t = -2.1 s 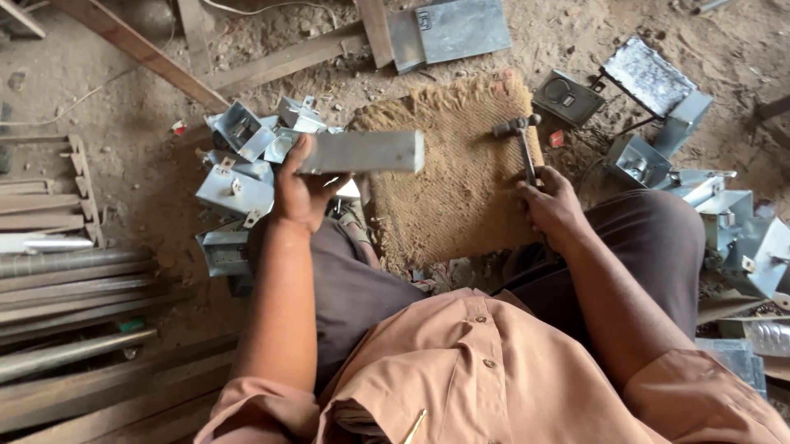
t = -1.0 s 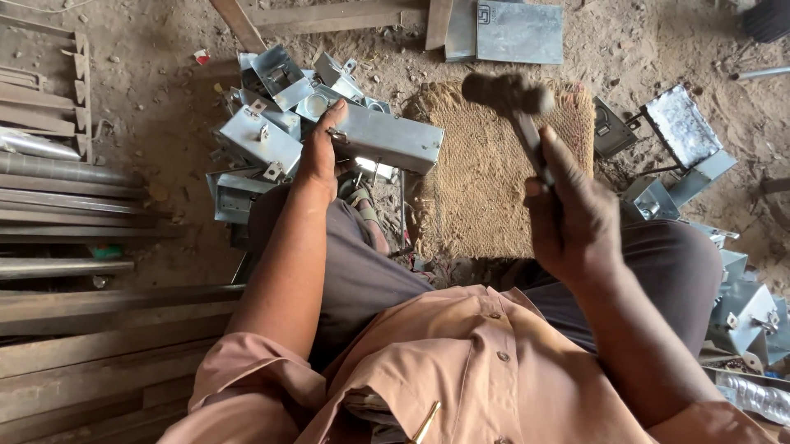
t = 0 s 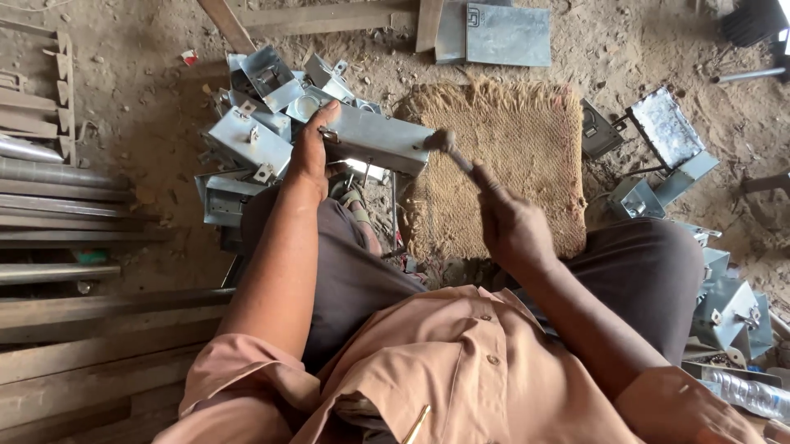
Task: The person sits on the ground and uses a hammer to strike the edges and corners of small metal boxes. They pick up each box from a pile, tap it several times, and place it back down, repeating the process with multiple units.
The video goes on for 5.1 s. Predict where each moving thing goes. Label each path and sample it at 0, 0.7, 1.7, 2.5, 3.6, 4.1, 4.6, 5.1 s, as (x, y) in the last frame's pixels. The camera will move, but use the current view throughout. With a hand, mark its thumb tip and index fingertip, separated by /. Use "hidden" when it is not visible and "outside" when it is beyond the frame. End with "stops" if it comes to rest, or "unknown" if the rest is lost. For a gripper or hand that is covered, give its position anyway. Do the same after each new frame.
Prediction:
ball-peen hammer: (467, 166) (464, 153) (506, 168) (513, 164) (512, 154) (508, 155) (497, 152) (504, 152)
long galvanized metal box: (377, 138) (375, 142) (386, 142) (209, 51) (265, 60) stops
left hand: (330, 104)/(339, 107) (330, 109)/(338, 114) (333, 115)/(347, 119) (207, 67)/(205, 91) (325, 54)/(298, 49) (468, 214)/(470, 144) (510, 156)/(486, 117) (513, 158)/(493, 115)
right hand: (484, 201)/(480, 161) (482, 185)/(479, 146) (498, 192)/(492, 185) (505, 196)/(501, 184) (506, 182)/(502, 173) (513, 174)/(501, 175) (493, 181)/(495, 164) (499, 185)/(495, 169)

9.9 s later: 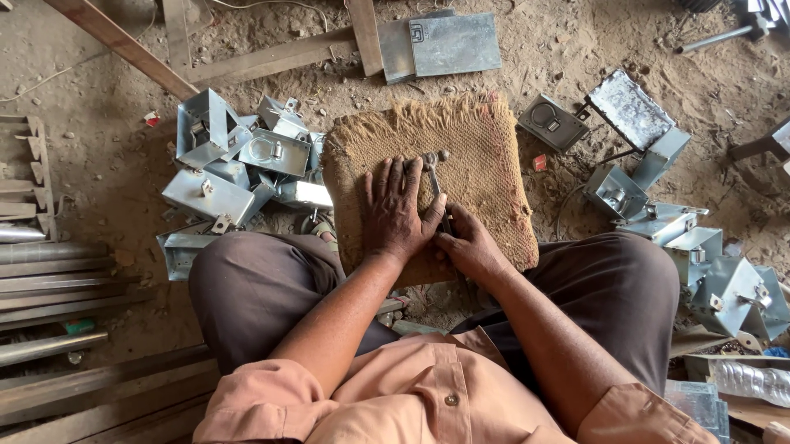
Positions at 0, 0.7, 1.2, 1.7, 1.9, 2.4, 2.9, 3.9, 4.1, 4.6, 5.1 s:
left hand: (443, 194)/(413, 155) (361, 169)/(358, 161) (363, 170)/(362, 168) (351, 158)/(350, 156) (347, 163)/(349, 156) (347, 163)/(348, 158) (347, 163)/(347, 160) (346, 166)/(344, 153) (345, 153)/(342, 161) (345, 158)/(340, 150) (345, 160)/(345, 151)

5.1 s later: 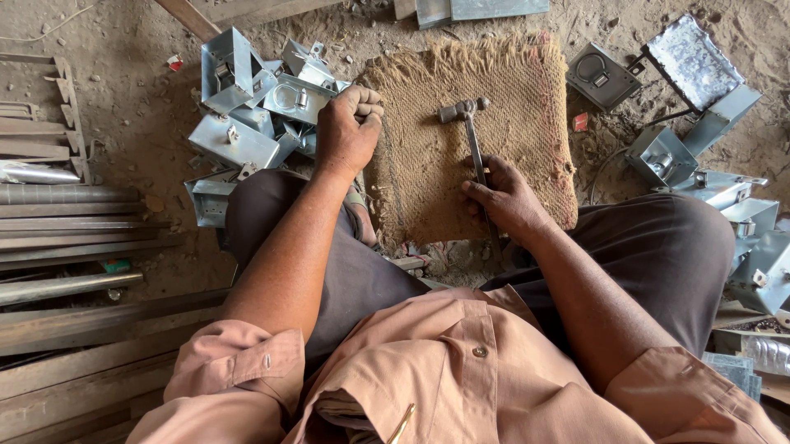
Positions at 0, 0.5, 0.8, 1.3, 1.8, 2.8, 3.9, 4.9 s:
left hand: (377, 111)/(378, 101) (374, 116)/(381, 102) (375, 114)/(380, 102) (374, 113)/(381, 100) (380, 112)/(382, 100) (373, 115)/(377, 97) (373, 117)/(373, 85) (380, 122)/(389, 107)

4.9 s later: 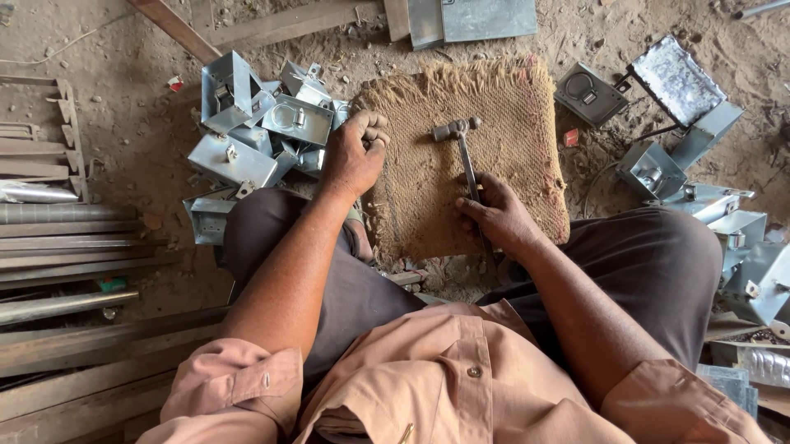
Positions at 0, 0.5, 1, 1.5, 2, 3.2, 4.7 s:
ball-peen hammer: (465, 159) (464, 161) (464, 161) (479, 164) (462, 145) (458, 127) (477, 131)
left hand: (376, 141)/(384, 127) (388, 138)/(386, 131) (390, 143)/(386, 131) (395, 155)/(386, 133) (396, 154)/(388, 132) (385, 156)/(378, 130) (385, 155)/(374, 126)
right hand: (458, 200)/(455, 183) (458, 202)/(455, 184) (458, 202)/(455, 184) (497, 213)/(507, 193) (486, 193)/(483, 156) (485, 183)/(477, 146) (506, 185)/(499, 149)

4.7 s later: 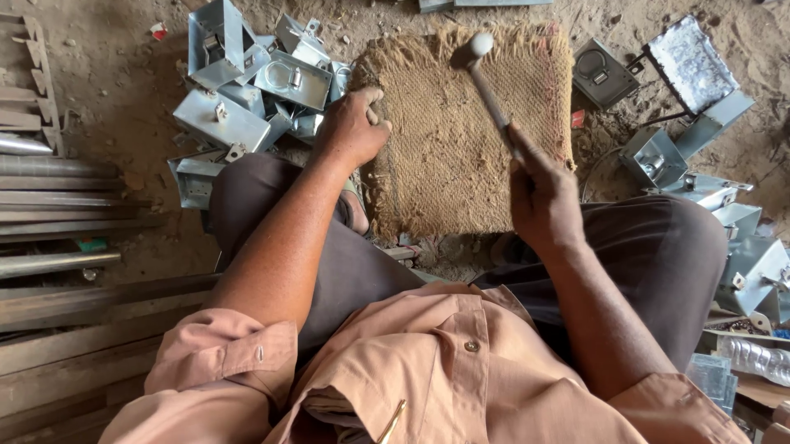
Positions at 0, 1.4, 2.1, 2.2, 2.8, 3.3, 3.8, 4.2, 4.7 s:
ball-peen hammer: (492, 105) (473, 99) (475, 103) (473, 108) (472, 132) (468, 123) (446, 135) (451, 128) (451, 128)
galvanized metal box: (738, 227) (738, 227) (738, 227) (738, 227) (738, 227) (738, 227) (738, 227) (738, 227) (729, 180)
left hand: (389, 126)/(378, 93) (386, 127)/(375, 95) (385, 127)/(375, 94) (386, 127)/(376, 95) (383, 129)/(374, 96) (385, 124)/(373, 92) (418, 91)/(411, 70) (580, 113)/(574, 69) (597, 103)/(588, 53)
right hand: (518, 165)/(514, 126) (498, 161)/(489, 129) (502, 162)/(496, 125) (498, 163)/(488, 131) (498, 163)/(494, 151) (503, 164)/(495, 151) (486, 185)/(486, 143) (706, 106)/(692, 95) (705, 190)/(722, 198)

